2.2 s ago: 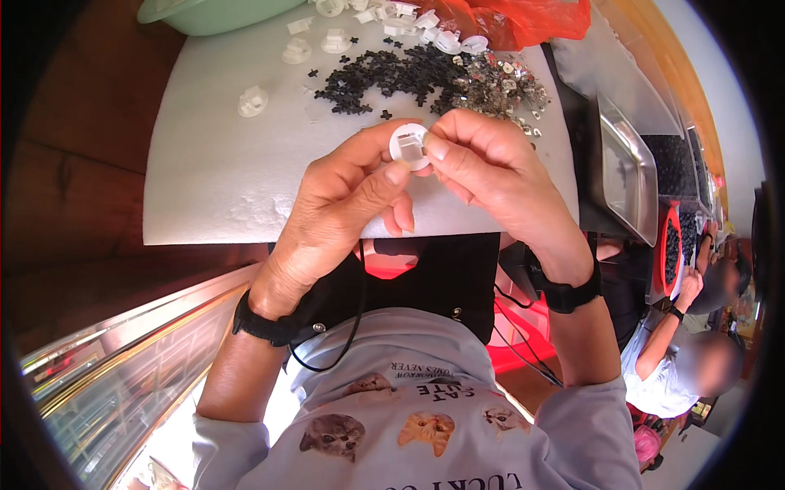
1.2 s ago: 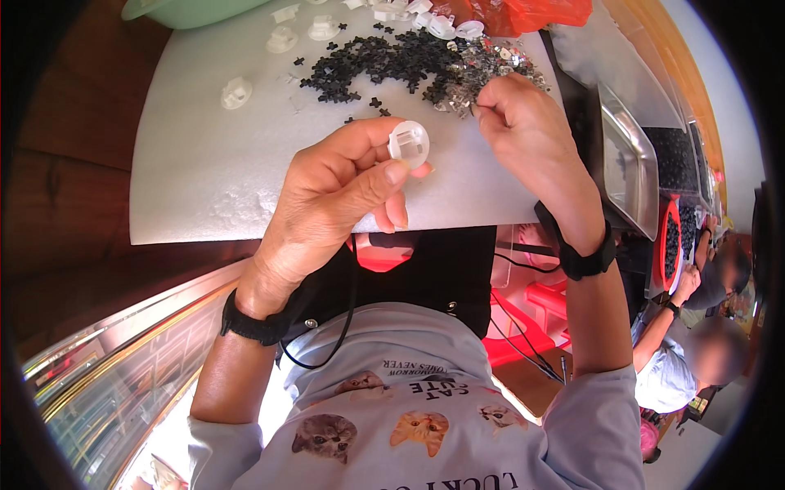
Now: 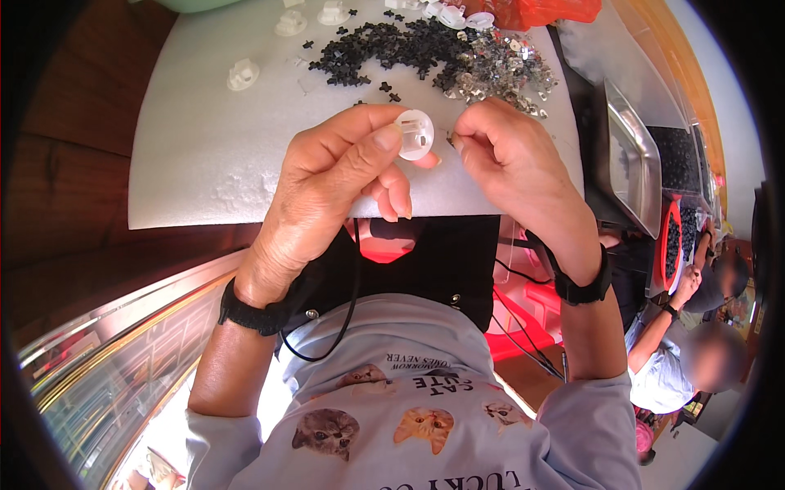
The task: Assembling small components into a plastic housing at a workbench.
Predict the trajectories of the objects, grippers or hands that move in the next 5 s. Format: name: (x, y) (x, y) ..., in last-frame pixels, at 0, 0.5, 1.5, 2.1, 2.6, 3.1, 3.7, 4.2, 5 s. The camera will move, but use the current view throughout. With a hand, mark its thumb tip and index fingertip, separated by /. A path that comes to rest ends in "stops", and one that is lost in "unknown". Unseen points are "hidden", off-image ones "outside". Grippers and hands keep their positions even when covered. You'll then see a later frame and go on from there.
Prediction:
round white plastic housing: (413, 135) (403, 128) (407, 137) (413, 137) (409, 139) (400, 134) (398, 122) (392, 124) (390, 117)
small metal contact clip: (451, 141) (454, 120) (432, 126) (421, 133) (410, 142) (405, 135) (399, 127) hidden hidden
left hand: (385, 122)/(413, 116) (373, 117)/(405, 114) (378, 124)/(412, 119) (392, 127)/(409, 121) (392, 126)/(408, 116) (379, 127)/(405, 115) (384, 137)/(394, 112) (390, 143)/(392, 113) (387, 133)/(393, 103)
right hand: (468, 139)/(469, 135) (464, 125)/(467, 126) (448, 131)/(451, 142) (435, 145)/(434, 144) (427, 148)/(430, 146) (423, 172)/(414, 151) (412, 152)/(416, 143) (407, 143)/(408, 143) (408, 132)/(403, 141)

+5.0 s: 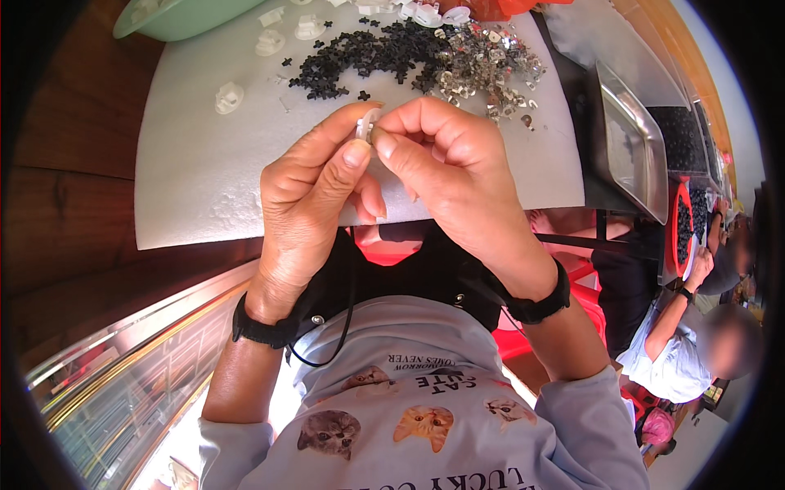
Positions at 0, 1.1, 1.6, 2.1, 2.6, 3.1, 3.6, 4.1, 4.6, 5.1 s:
round white plastic housing: (367, 126) (371, 131) (348, 118) (349, 121) (354, 118) (352, 118) (355, 119) (359, 121) (360, 123) (362, 127)
left hand: (364, 143)/(371, 111) (361, 142)/(377, 115) (321, 124)/(353, 99) (322, 128)/(354, 103) (328, 123)/(359, 102) (319, 121)/(358, 99) (325, 122)/(362, 100) stops
right hand: (384, 139)/(381, 149) (436, 128)/(433, 131) (449, 86)/(435, 71) (434, 90)/(431, 79) (431, 74)/(417, 65) (466, 87)/(453, 79) (450, 82)/(444, 76) (439, 92)/(430, 87) (464, 103)/(450, 92) (448, 118)/(445, 110)

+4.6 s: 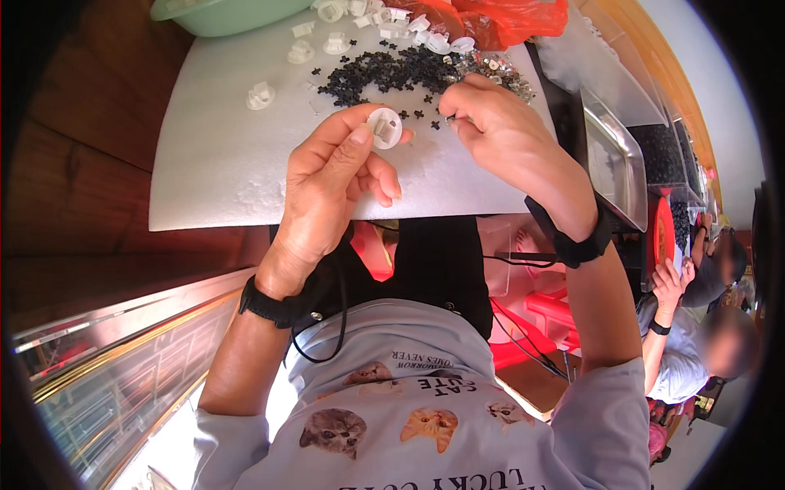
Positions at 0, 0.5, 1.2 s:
round white plastic housing: (384, 127) (385, 131) (388, 143)
tiny metal pin: (450, 118) (443, 123) (431, 131)
left hand: (360, 128)/(388, 115) (359, 125)/(387, 114) (362, 130)/(395, 141)
right hand: (467, 119)/(456, 110) (452, 132)/(450, 125) (448, 135)/(450, 129)

